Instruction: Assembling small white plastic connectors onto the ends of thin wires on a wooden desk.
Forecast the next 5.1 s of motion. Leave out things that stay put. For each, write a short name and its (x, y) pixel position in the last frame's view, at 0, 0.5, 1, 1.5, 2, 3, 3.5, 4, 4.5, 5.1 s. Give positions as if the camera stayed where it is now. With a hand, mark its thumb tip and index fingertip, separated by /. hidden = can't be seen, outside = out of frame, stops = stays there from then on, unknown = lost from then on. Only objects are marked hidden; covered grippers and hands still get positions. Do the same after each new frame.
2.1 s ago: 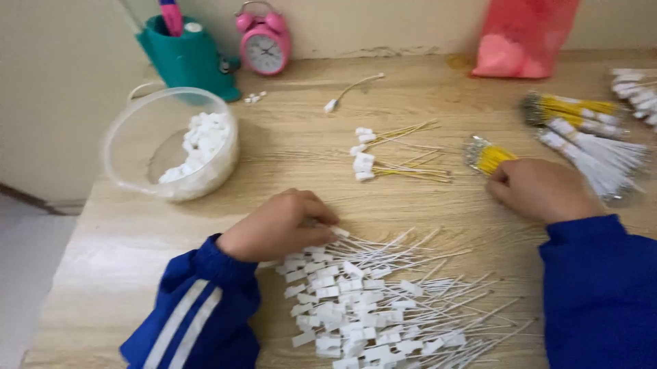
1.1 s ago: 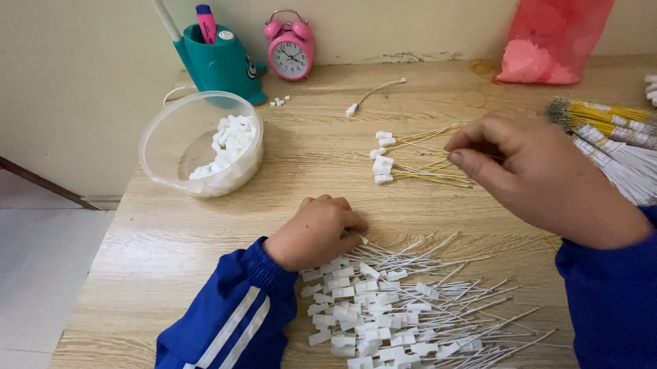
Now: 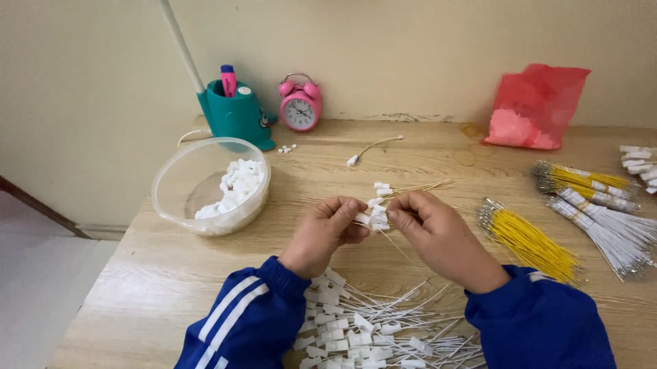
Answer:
white connector with white wire: (364, 219) (359, 214) (362, 214) (363, 216) (365, 217) (367, 220) (369, 219) (371, 218) (380, 213) (381, 212)
thin yellow wire: (391, 210) (383, 213) (383, 213) (383, 213) (383, 214) (380, 218) (380, 219) (383, 217) (397, 215) hidden
left hand: (356, 203)/(365, 207) (349, 197)/(358, 204) (351, 199)/(359, 204) (355, 201)/(361, 205) (357, 202)/(364, 208) (359, 204)/(363, 211) (361, 205)/(365, 212) (365, 206)/(367, 210) (337, 271)/(338, 257) (339, 277)/(339, 269)
right hand: (391, 210)/(388, 212) (390, 212)/(387, 215) (391, 212)/(391, 217) (389, 213)/(388, 217) (388, 212)/(387, 216) (383, 216)/(382, 220) (384, 217)/(383, 221) (385, 214)/(383, 217) (394, 214)/(394, 210) (413, 197)/(413, 193)

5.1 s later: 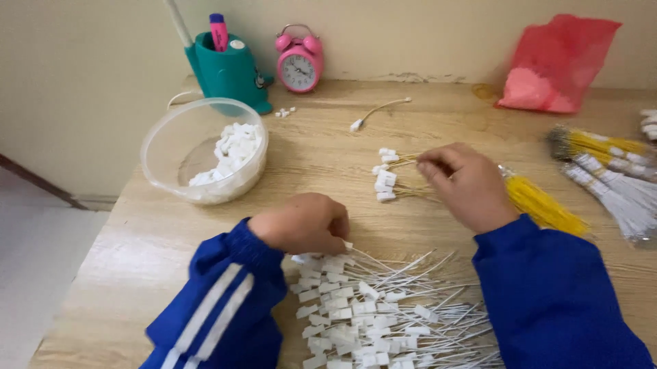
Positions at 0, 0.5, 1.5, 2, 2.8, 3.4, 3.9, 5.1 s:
white connector with white wire: (347, 246) (361, 228) (366, 180) (376, 183) (385, 188) stops
thin yellow wire: hidden (511, 196) (469, 183) (403, 186) (406, 185) (404, 191) stops
left hand: (344, 246)/(344, 237) (362, 238)/(371, 232) (366, 184)/(370, 169) (377, 188)/(375, 175) (381, 187)/(385, 182) (376, 190)/(381, 175) stops
right hand: (423, 163)/(423, 158) (507, 207)/(514, 204) (477, 187)/(476, 189) (420, 193)/(404, 187) (410, 181)/(405, 178) (408, 193)/(409, 193) stops

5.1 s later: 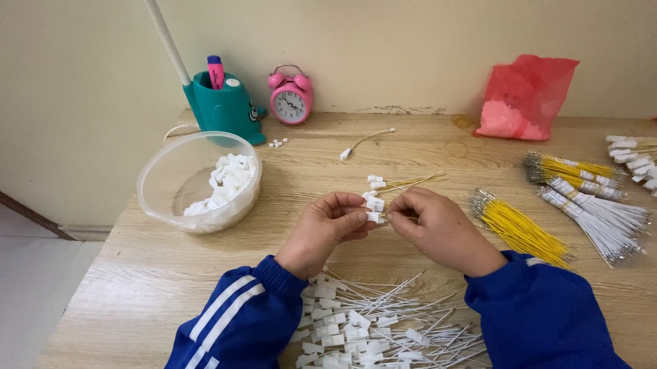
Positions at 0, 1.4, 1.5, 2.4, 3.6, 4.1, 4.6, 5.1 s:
white connector with white wire: (375, 217) (375, 217) (375, 218) (374, 203) (380, 202) (380, 202) (380, 202) hidden
white connector with white wire: hidden hidden hidden (316, 266) (314, 264) (337, 205) (334, 195) (339, 199)
left hand: (368, 215)/(366, 202) (366, 216)/(357, 203) (366, 216)/(356, 203) (357, 215)/(351, 192) (340, 211)/(342, 201) (321, 182)/(341, 192) (322, 186)/(330, 180) (339, 205)/(340, 191)
right hand: (389, 218)/(392, 220) (385, 216)/(392, 220) (384, 218)/(390, 221) (392, 205)/(391, 204) (353, 291)/(363, 284) (376, 241)/(378, 240) (387, 278)/(395, 275) (483, 199)/(490, 196)

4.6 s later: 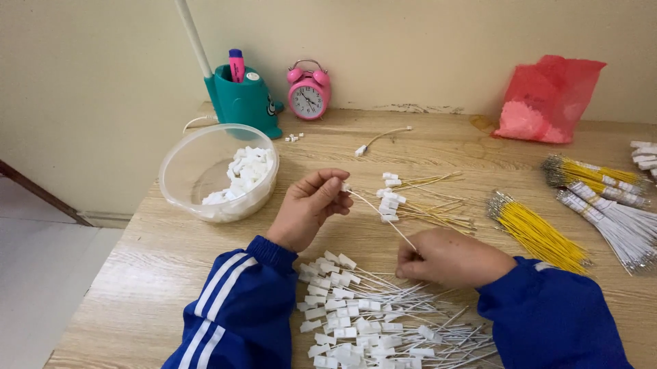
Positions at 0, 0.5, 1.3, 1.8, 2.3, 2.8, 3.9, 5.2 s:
white connector with white wire: (349, 190) (354, 194) (359, 196) (361, 197) (362, 198) (365, 198) (366, 201) (374, 209)
thin yellow wire: hidden hidden hidden (510, 201) (507, 203) (500, 205) (390, 198) (383, 208)
left hand: (338, 181)/(347, 175) (354, 200)/(355, 186) (357, 200)/(360, 186) (359, 201)/(362, 189) (361, 202)/(363, 190) (359, 199)/(365, 189) (362, 202)/(367, 192) (371, 205)/(372, 203)
right hand: (400, 274)/(408, 271) (500, 200)/(507, 198) (513, 210)/(520, 218) (510, 208)/(517, 197) (509, 206)/(512, 205) (508, 210)/(507, 207) (394, 198)/(388, 201) (386, 213)/(381, 205)

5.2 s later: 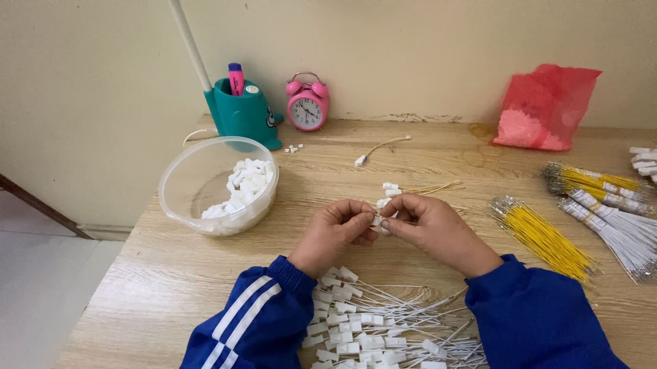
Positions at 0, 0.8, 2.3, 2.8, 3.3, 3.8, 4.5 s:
white connector with white wire: (376, 219) (374, 217) (380, 220) (381, 222) (395, 207) (395, 208) hidden
thin yellow wire: (385, 218) (390, 216) (392, 219) (394, 220) (410, 208) hidden hidden
white connector with white wire: hidden hidden hidden hidden (352, 289) (352, 289) (380, 224)
left hand: (373, 216)/(374, 214) (367, 214)/(374, 206) (373, 217)/(374, 206) (376, 220)/(376, 210) (354, 206)/(356, 197) (358, 213)/(361, 202) (373, 221)/(377, 216)
right hand: (388, 224)/(383, 215) (392, 221)/(390, 219) (391, 220)/(389, 219) (393, 219)/(391, 220) (412, 205)/(409, 203) (363, 288)/(372, 283) (384, 239)/(386, 238)

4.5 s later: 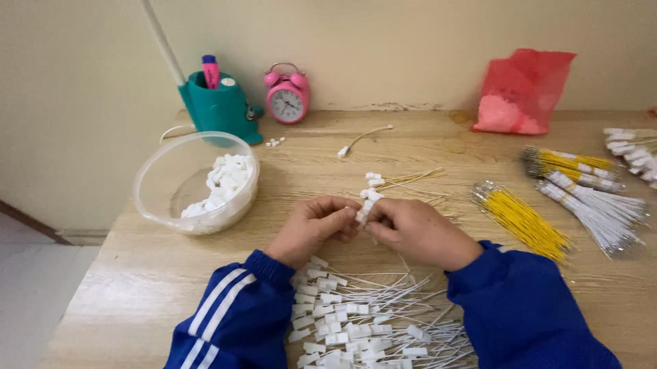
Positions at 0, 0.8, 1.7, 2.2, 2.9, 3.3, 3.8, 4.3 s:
white connector with white wire: (363, 214) (331, 191) (342, 200) (344, 200) (349, 203) (353, 201) stops
thin yellow wire: hidden hidden hidden (519, 191) (513, 166) (394, 184) (375, 202) (373, 204)
left hand: (356, 211)/(360, 207) (325, 190)/(330, 182) (336, 199)/(340, 191) (337, 199)/(342, 192) (345, 203)/(349, 194) (349, 203)/(352, 192) stops
right hand: (367, 229)/(370, 228) (447, 208)/(439, 208) (519, 192)/(524, 199) (521, 189)/(524, 200) (516, 167)/(516, 175) (402, 184)/(394, 179) (378, 208)/(373, 202) (380, 208)/(375, 203)

